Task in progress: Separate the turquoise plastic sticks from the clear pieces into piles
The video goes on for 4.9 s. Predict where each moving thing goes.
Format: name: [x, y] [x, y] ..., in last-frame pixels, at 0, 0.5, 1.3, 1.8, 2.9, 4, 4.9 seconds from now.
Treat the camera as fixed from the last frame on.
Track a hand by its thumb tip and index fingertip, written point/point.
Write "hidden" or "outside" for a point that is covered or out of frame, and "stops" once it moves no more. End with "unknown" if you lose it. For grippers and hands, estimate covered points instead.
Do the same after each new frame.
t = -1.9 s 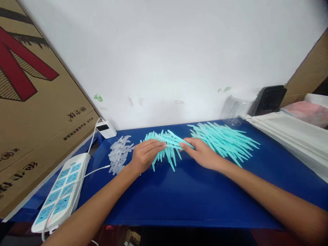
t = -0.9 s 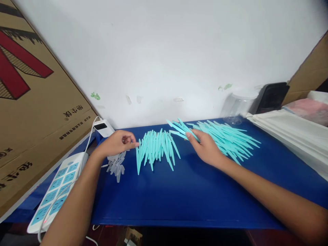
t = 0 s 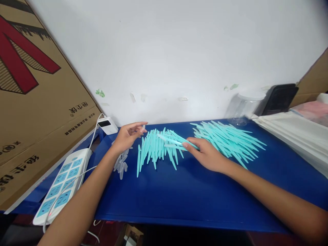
bunch of turquoise plastic sticks: [178, 142] [176, 145] [177, 145] [175, 151] [176, 152] stops
clear plastic cap: [143, 130] [156, 141] hidden hidden hidden hidden hidden
left hand: [145, 130]/[147, 124] [157, 135]/[157, 134] [156, 139]/[155, 135] [160, 146]/[160, 143] [129, 141]/[126, 140] [155, 137]/[153, 134] [158, 141]/[156, 138]
right hand: [183, 144]/[195, 151] [181, 147]/[191, 155] [182, 147]/[193, 155] [180, 151]/[184, 162] [179, 152]/[190, 159] [179, 153]/[190, 160] [178, 155]/[189, 162]

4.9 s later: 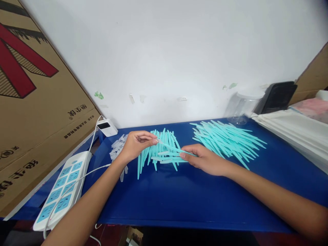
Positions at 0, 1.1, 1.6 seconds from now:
left hand: [158, 142]/[156, 139] [168, 150]/[165, 148] [171, 146]/[178, 149]
right hand: [179, 156]/[190, 162] [178, 157]/[192, 164] [176, 160]/[180, 168]

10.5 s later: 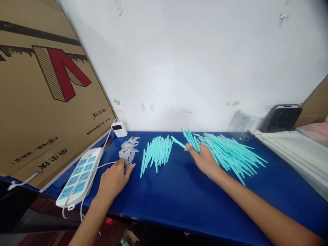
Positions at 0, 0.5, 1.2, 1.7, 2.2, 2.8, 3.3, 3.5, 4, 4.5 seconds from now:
bunch of turquoise plastic sticks: [192, 142] [192, 144] [195, 140] [186, 149] [194, 141] [198, 139] [196, 141] [194, 142] [201, 139] [195, 141]
left hand: [133, 164]/[127, 167] [136, 159]/[135, 159] [157, 126]/[156, 129] [157, 130]/[159, 133] [162, 137]/[164, 139] [167, 136]/[168, 144] [169, 137]/[171, 144] [171, 138]/[174, 145] [177, 181]/[182, 177] [183, 203]/[190, 197]
right hand: [187, 143]/[187, 153] [185, 144]/[185, 153] [189, 140]/[189, 150] [181, 149]/[187, 159] [186, 143]/[190, 153] [187, 142]/[193, 150] [185, 144]/[195, 152] [184, 146]/[192, 154] [191, 139]/[194, 148] [188, 143]/[199, 152]

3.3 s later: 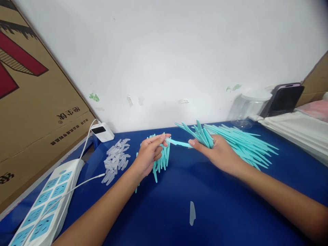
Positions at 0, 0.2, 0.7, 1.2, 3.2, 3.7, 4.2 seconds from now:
bunch of turquoise plastic sticks: [202, 137] [200, 138] [207, 132] [199, 137] hidden hidden [191, 146]
clear plastic cap: [192, 213] [192, 213] [192, 213] [192, 213] [164, 134] [170, 141] hidden
left hand: [167, 135]/[170, 144] [170, 137]/[174, 144] [188, 197]/[191, 187] [203, 233]/[208, 217] [165, 135]/[163, 134] [169, 142]/[169, 139] [166, 139]/[167, 139]
right hand: [189, 142]/[202, 151] [188, 145]/[198, 153] [194, 134]/[198, 144] [191, 140]/[205, 149] unknown

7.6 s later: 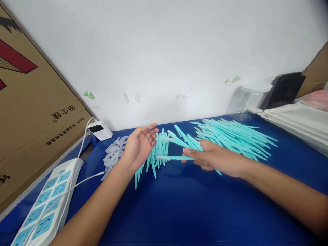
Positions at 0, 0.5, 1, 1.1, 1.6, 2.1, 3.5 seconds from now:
bunch of turquoise plastic sticks: [189, 144] [188, 149] [188, 151] [188, 151] [186, 158] [185, 155] [186, 154]
left hand: [154, 130]/[158, 127] [158, 129]/[156, 121] [162, 134]/[163, 126] [162, 134]/[162, 126] [161, 132]/[157, 124] [170, 138]/[165, 133] [175, 142]/[172, 139]
right hand: [184, 153]/[187, 162] [185, 157]/[194, 161] [184, 161]/[197, 160] [184, 161]/[197, 160] [183, 166]/[191, 172] [183, 164]/[197, 164] [183, 165]/[197, 167]

